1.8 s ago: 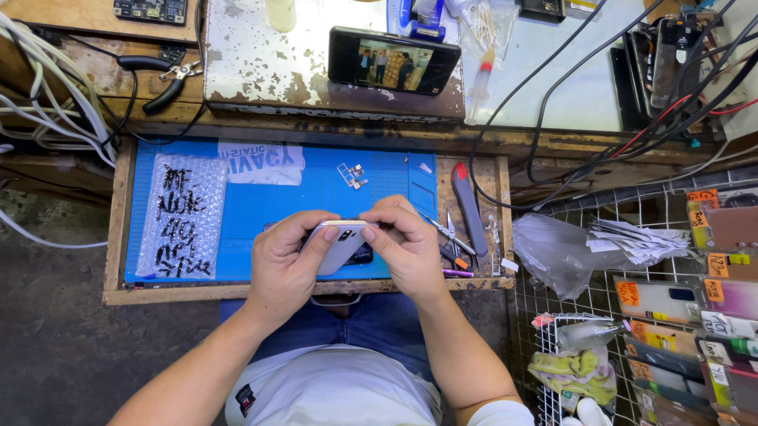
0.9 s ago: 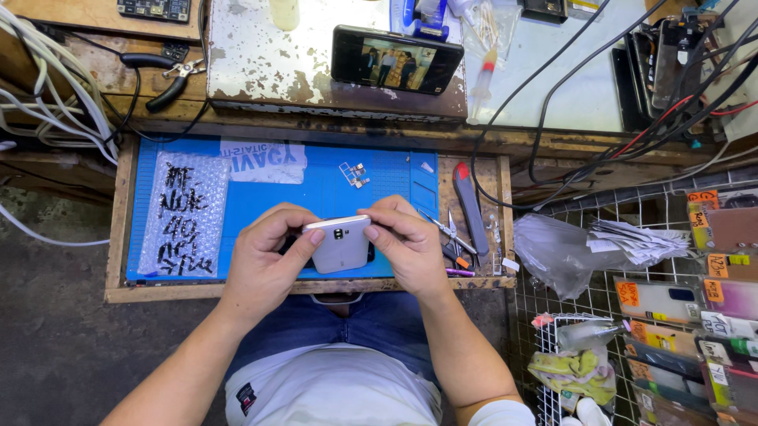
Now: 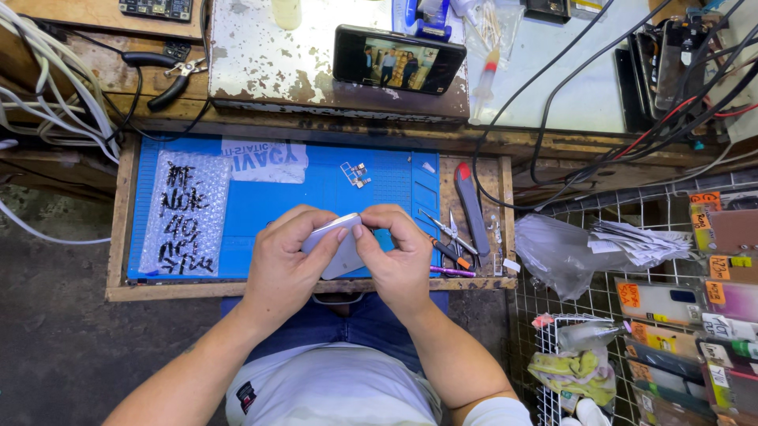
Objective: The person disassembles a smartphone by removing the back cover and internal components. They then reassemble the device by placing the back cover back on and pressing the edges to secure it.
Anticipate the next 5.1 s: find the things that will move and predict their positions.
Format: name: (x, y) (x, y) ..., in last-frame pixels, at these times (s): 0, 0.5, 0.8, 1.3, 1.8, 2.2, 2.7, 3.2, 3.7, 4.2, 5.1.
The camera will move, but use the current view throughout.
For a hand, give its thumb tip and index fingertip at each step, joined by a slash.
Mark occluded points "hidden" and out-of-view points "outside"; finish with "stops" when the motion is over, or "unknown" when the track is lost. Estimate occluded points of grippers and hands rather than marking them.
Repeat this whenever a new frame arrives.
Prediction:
white phone back cover: (336, 246) (337, 247) (334, 245) (341, 247) (341, 247) (339, 251) (322, 238) (322, 239) (317, 236) (313, 232) (321, 232)
left hand: (342, 231)/(339, 226) (342, 234)/(339, 227) (336, 228)/(334, 222) (341, 237)/(334, 218) (320, 236)/(325, 221) (340, 249)/(337, 230) (302, 229)/(301, 224) (307, 244)/(303, 236) (295, 239)/(289, 234) (274, 227)/(269, 219) (275, 217)/(274, 199)
right hand: (356, 230)/(361, 221) (364, 227)/(362, 222) (396, 208)/(392, 214) (363, 231)/(360, 216) (362, 232)/(360, 219) (350, 243)/(346, 228) (353, 244)/(351, 233) (353, 251)/(351, 235) (366, 245)/(364, 234) (378, 238)/(377, 232) (380, 228)/(374, 205)

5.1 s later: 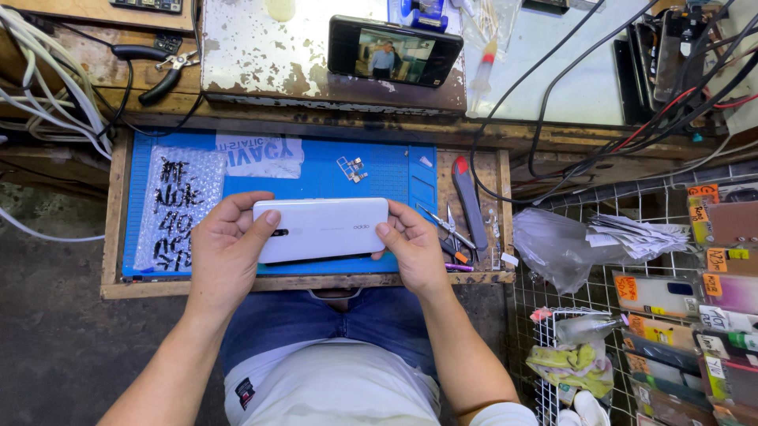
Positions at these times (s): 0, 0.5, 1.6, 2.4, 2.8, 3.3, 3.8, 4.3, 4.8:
white phone back cover: (321, 230) (326, 237) (331, 262) (337, 251) (354, 243) (354, 247) (375, 226) (369, 222) (330, 217)
left hand: (274, 215)/(273, 196) (281, 221)/(278, 207) (338, 241)/(338, 231) (346, 239)/(341, 207) (347, 248)/(344, 234) (346, 254)/(346, 240) (273, 222)/(267, 216) (275, 216)/(275, 203) (303, 226)/(312, 203)
right hand: (380, 225)/(375, 202) (378, 221)/(381, 207) (368, 237)/(363, 220) (379, 237)/(380, 227) (378, 257)/(384, 233) (375, 255)/(379, 239) (403, 239)/(411, 226) (394, 245)/(404, 233) (340, 285)/(345, 263)

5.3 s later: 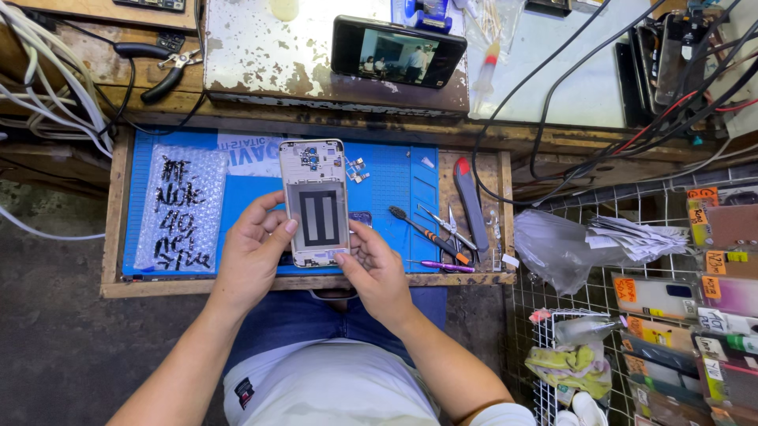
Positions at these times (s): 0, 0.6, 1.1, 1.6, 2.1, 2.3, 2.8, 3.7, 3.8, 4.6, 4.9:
white phone back cover: (315, 204) (272, 197) (262, 189) (251, 181) (262, 190) (273, 195) (301, 209) (308, 220) (308, 219) (303, 206) (302, 202)
smartphone body with black screen: (359, 222) (359, 222) (314, 236) (311, 238) (311, 249) (313, 250) (316, 255) (310, 254) (309, 249) (308, 227) (311, 224)
left hand: (293, 223)/(294, 195) (241, 195)/(250, 177) (231, 183)/(240, 166) (218, 176)/(224, 158) (236, 181)/(246, 166) (252, 183)/(260, 170) (289, 193)/(301, 182) (298, 202)/(310, 191) (299, 203)/(311, 191) (289, 185)/(301, 193) (306, 215)/(306, 197)
right hand: (340, 258)/(344, 222) (364, 260)/(370, 224) (347, 262)/(332, 208) (346, 263)/(328, 214) (344, 246)/(324, 226) (349, 247)/(328, 231) (354, 253)/(333, 236) (349, 250)/(333, 234) (347, 243)/(331, 229) (344, 218)/(326, 203) (343, 217)/(327, 201)

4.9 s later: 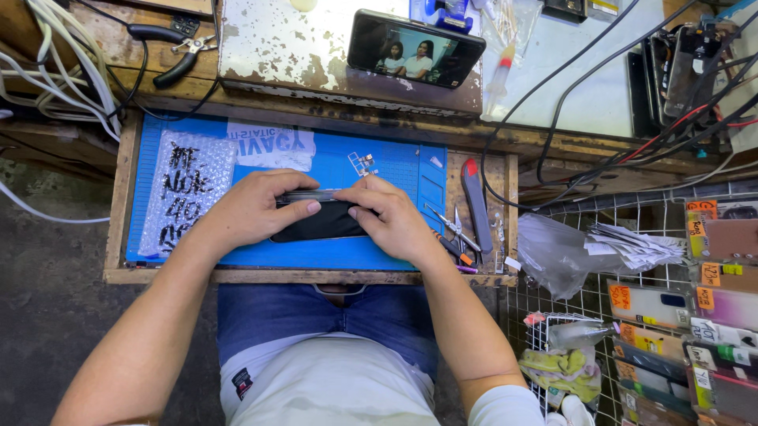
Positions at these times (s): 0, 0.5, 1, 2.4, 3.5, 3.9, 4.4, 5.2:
white phone back cover: (315, 195) (322, 212) (317, 201) stops
smartphone body with black screen: (322, 218) (324, 237) (329, 246) (333, 254) (336, 265) (327, 260) (329, 261) (316, 258)
left hand: (316, 208)/(315, 191) (305, 221)/(305, 189) (327, 261)/(327, 228) (317, 260)/(322, 227) (322, 294)/(346, 256) (303, 293)/(306, 265) (301, 294)/(301, 271) (291, 280)/(288, 272)
right hand: (352, 212)/(337, 195) (368, 235)/(362, 224) (364, 253)/(359, 243) (372, 269)/(367, 257) (369, 291)/(344, 254) (351, 295)/(341, 258) (349, 265)/(345, 258) (320, 272)/(309, 262)

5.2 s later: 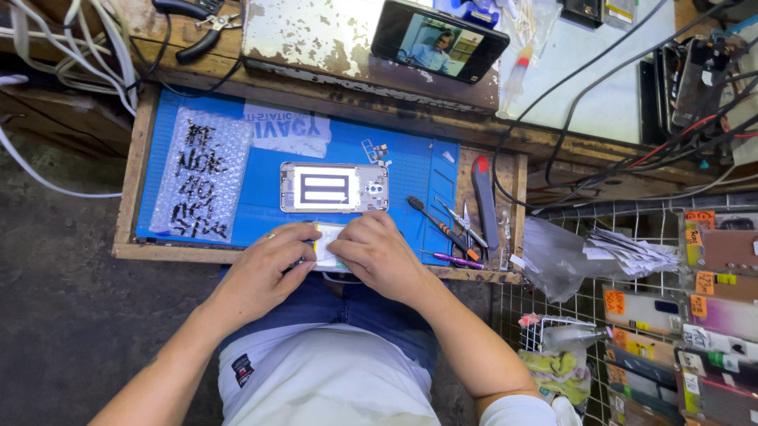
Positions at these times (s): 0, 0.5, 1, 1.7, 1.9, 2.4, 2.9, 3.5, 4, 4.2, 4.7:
white phone back cover: (334, 188) (334, 188) (334, 188) (334, 188) (334, 188) (334, 188) (334, 188) (334, 188) (334, 188) (334, 188) (352, 187)
smartphone body with black screen: (335, 247) (348, 248) (350, 248) (351, 246) (351, 245) (353, 246) (349, 249) (368, 234) (356, 209) (351, 201) (349, 188)
left hand: (309, 267)/(307, 259) (300, 279)/(305, 267) (300, 290)/(312, 271) (307, 292)/(329, 268) (305, 290)/(328, 264) (309, 282)/(328, 264) (304, 287)/(326, 262) (349, 254)/(366, 219) (343, 223)/(360, 194) (333, 229)/(349, 179) (334, 221)/(349, 166)
right hand: (338, 262)/(329, 251) (350, 286)/(336, 275) (348, 286)/(334, 274) (349, 288)/(336, 270) (356, 288)/(337, 267) (374, 285)/(359, 268) (377, 279)/(369, 261) (381, 234)/(376, 221) (370, 192)/(366, 185) (366, 180)/(359, 170) (410, 174)/(408, 161)

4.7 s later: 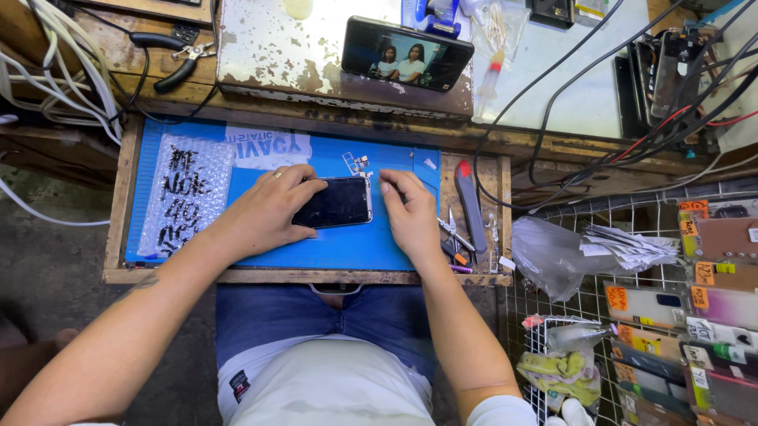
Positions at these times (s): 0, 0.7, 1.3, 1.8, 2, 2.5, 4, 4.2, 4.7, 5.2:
smartphone body with black screen: (324, 204) (329, 200) (329, 200) (328, 202) (323, 200) (300, 173) (295, 178) stops
left hand: (312, 237)/(323, 182) (315, 233)/(330, 183) (315, 234)/(331, 184) (314, 234)/(329, 187) (311, 231)/(320, 188) (291, 201)/(296, 161) (263, 233)/(253, 217) (266, 236)/(255, 219) (265, 227)/(255, 212) (263, 221)/(253, 206)
right hand: (386, 186)/(383, 172) (378, 195)/(377, 177) (378, 197)/(377, 177) (376, 203)/(375, 183) (374, 202)/(374, 181) (379, 185)/(382, 162) (413, 236)/(424, 222) (411, 242)/(421, 228) (411, 232)/(420, 217) (409, 228)/(419, 215)

